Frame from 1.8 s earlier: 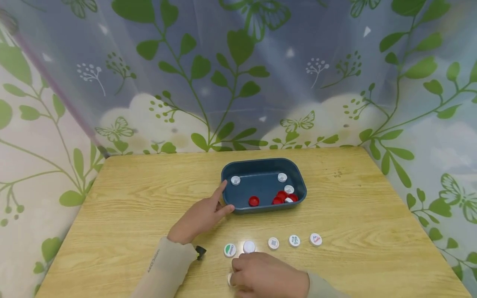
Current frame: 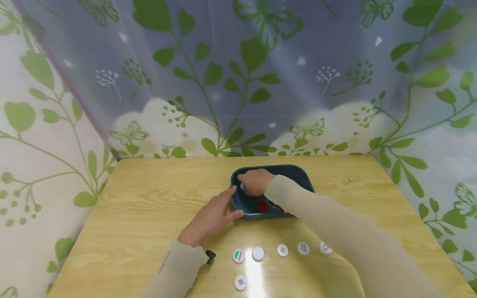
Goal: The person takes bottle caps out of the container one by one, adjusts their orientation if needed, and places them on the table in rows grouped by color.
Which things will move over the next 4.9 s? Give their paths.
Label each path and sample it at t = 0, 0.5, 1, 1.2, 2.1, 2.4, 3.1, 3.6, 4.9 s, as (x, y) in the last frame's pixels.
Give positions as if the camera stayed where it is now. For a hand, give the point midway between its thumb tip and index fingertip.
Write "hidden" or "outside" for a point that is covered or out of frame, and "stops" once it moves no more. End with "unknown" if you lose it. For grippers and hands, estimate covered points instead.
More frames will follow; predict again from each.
white bottle cap: (243, 186) (244, 177) (256, 267) (265, 286) (262, 284) (264, 280) stops
right hand: (241, 184) (243, 179) (254, 261) (259, 276) (259, 281) (262, 277) (260, 278) (262, 270) (284, 182)

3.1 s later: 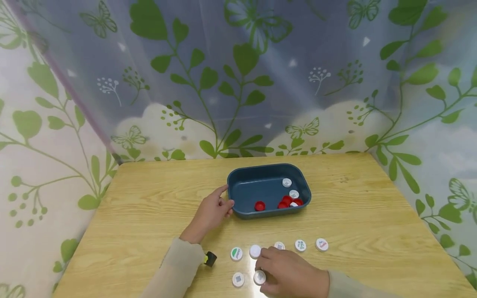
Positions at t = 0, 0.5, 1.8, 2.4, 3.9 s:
white bottle cap: (287, 182) (287, 182) (286, 187) (279, 191) (286, 275)
right hand: (257, 274) (258, 267) (281, 182) (273, 190) (280, 274)

